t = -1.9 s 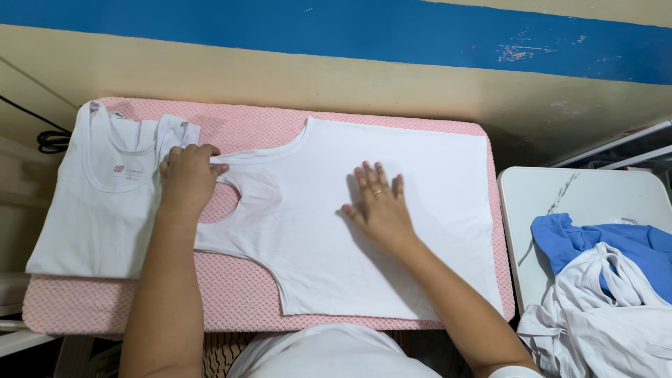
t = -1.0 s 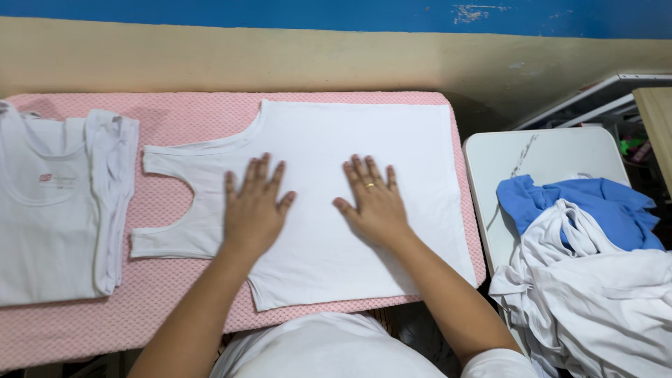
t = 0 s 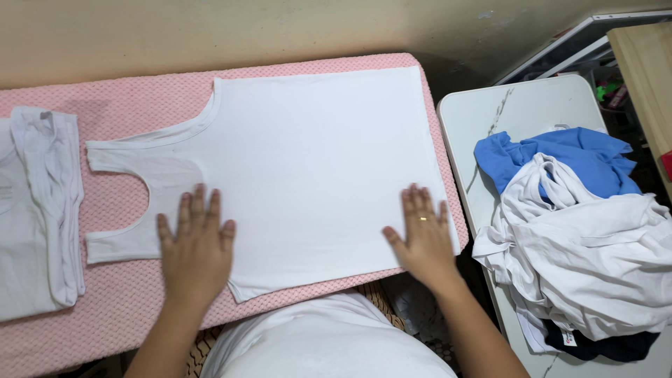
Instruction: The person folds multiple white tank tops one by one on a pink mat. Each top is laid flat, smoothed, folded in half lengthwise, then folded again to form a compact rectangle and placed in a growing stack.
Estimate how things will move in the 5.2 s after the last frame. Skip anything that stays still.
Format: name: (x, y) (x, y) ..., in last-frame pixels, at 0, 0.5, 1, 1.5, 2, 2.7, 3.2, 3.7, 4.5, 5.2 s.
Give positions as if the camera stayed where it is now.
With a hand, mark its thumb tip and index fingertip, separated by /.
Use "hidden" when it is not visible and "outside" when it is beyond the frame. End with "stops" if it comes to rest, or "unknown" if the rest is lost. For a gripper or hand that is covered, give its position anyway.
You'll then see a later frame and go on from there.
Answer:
white tank top: (299, 181) (299, 181) (285, 183) (285, 169) (277, 167) (286, 166) (286, 166) (291, 162) (287, 188) (281, 184)
left hand: (233, 220)/(213, 191) (191, 266)/(190, 248) (242, 306)/(238, 296) (236, 218)/(220, 198) (233, 211)/(220, 196) (285, 217)/(272, 183) (233, 171)/(212, 145) (228, 101)/(222, 93) (255, 191)/(240, 180) (239, 162)/(214, 134)
right hand: (383, 224)/(406, 189) (443, 258)/(440, 236) (465, 241)/(462, 234) (446, 171)/(459, 157) (431, 162)/(440, 148) (329, 206)/(346, 168) (416, 142)/(428, 125) (412, 88)/(411, 81) (419, 168)/(413, 154) (396, 136)/(411, 111)

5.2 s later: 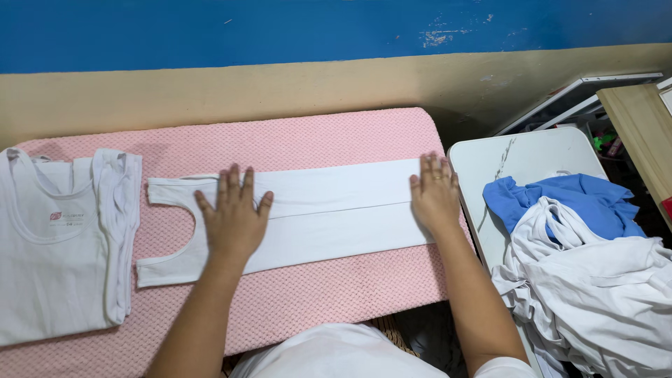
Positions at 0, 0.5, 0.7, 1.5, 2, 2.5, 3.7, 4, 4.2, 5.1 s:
white tank top: (304, 214) (306, 212) (271, 219) (241, 224) (246, 219) (238, 222) outside (79, 253) (91, 251) (64, 247)
left hand: (269, 193)/(248, 168) (242, 193)/(227, 178) (282, 203)/(291, 190) (180, 223)/(159, 187) (232, 217)/(215, 191) (267, 222)/(257, 203) outside (63, 325)/(27, 312) (83, 320)/(34, 315) (235, 242)/(181, 216)
right hand: (411, 173)/(424, 150) (409, 179)/(429, 163) (338, 197)/(344, 165) (286, 216)/(287, 191) (256, 224)/(270, 181) (295, 215)/(309, 174) (29, 207)/(1, 172) (106, 236)/(98, 206) (117, 227)/(106, 196) (358, 296)/(368, 289)

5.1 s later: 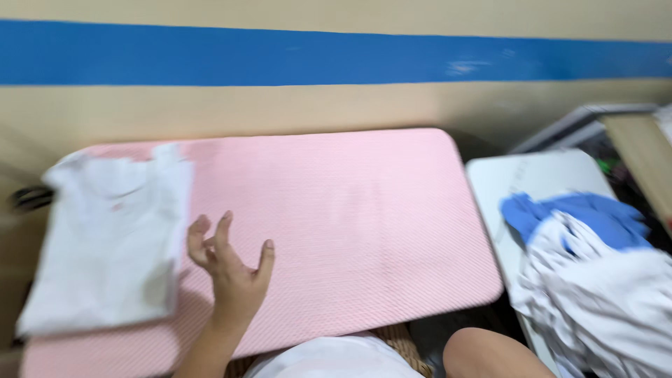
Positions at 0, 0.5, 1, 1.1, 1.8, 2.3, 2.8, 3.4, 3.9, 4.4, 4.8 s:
white tank top: (604, 294) (604, 294) (665, 326) (663, 310) (411, 263) (345, 207) (332, 219) (313, 245) (277, 242) (303, 204) (344, 220)
left hand: (271, 243)/(229, 213) (335, 238)/(314, 198) (336, 247)/(326, 218) (343, 249)/(337, 225) (318, 250)/(320, 239) (270, 250)/(270, 230) (322, 240)/(308, 212) (287, 235)/(301, 228) (268, 277)/(289, 228) (183, 222)/(176, 194) (194, 214)/(193, 200)
right hand: (393, 292)/(401, 287) (560, 270)/(589, 264) (566, 277)/(570, 267) (541, 251)/(545, 240) (386, 217)/(397, 204) (409, 160)/(405, 151) (345, 231)/(324, 200) (335, 201)/(321, 191) (327, 232)/(316, 209) (429, 140)/(399, 135) (416, 160)/(401, 157)

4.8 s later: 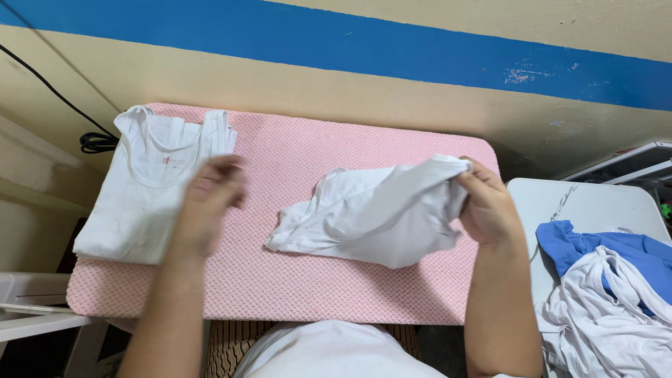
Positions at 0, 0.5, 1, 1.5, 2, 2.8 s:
white tank top: (378, 213) (377, 191) (341, 192) (352, 202) (368, 162) (343, 186)
left hand: (243, 178)/(245, 166) (353, 193)/(352, 181) (272, 136)/(270, 129) (342, 121)/(373, 126) (234, 65)/(255, 57) (339, 77)/(337, 23)
right hand: (463, 168)/(448, 162) (415, 161)/(393, 149) (444, 133)/(441, 120) (365, 169)/(385, 123) (502, 67)/(510, 43) (351, 192)/(378, 176)

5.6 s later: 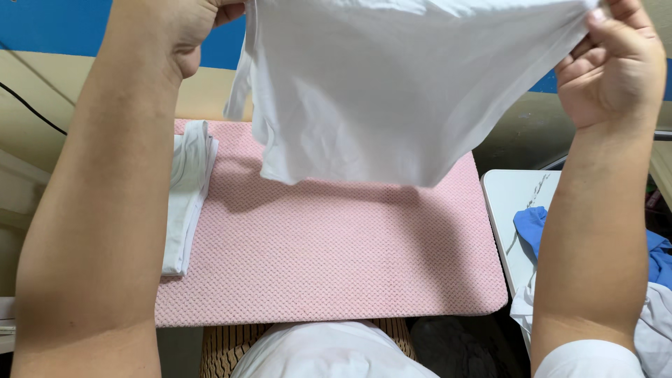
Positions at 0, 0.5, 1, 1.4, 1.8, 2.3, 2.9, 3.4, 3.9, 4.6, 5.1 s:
white tank top: (383, 89) (374, 206) (369, 210) (362, 213) (353, 215) (351, 218) (345, 212) (353, 211) (355, 209) (345, 208) (342, 210)
right hand: (603, 21)/outside (481, 262)/(475, 249) (445, 225)/(453, 215) (400, 221)/(408, 205) (400, 221)/(409, 206) (416, 152)/(427, 144) (430, 146)/(430, 150) (451, 142)/(447, 144) (445, 134)/(448, 139) (365, 163)/(375, 145) (403, 193)/(412, 172)

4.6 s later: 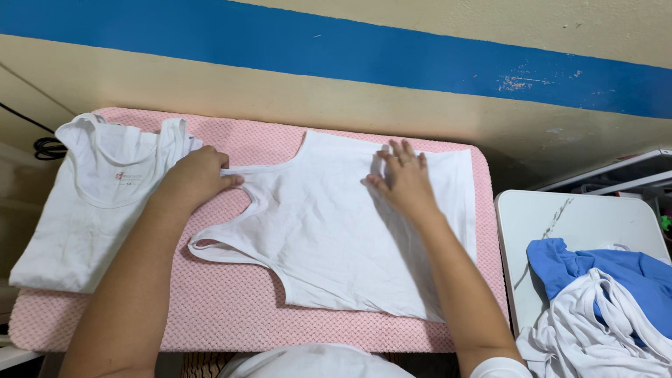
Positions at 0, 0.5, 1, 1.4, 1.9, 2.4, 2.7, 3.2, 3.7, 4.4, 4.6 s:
white tank top: (346, 223) (342, 227) (349, 234) (350, 232) (356, 228) (354, 258) (360, 261) (360, 254) (364, 250) (384, 251) (397, 250)
left hand: (241, 182)/(224, 169) (221, 190)/(212, 173) (202, 264)/(197, 244) (202, 265)/(201, 249) (305, 320)/(288, 311) (290, 333)/(274, 333) (320, 185)/(306, 179) (325, 149)/(313, 149) (323, 144)/(312, 144) (495, 175)/(485, 168) (498, 169)/(490, 167)
right hand: (371, 175)/(383, 153) (411, 212)/(423, 187) (470, 302)/(490, 298) (471, 319)/(487, 305) (492, 328)/(498, 318) (490, 330)/(492, 323) (493, 199)/(497, 206) (472, 173)/(482, 189) (485, 170)/(485, 174) (487, 187)/(503, 172) (481, 225)/(491, 205)

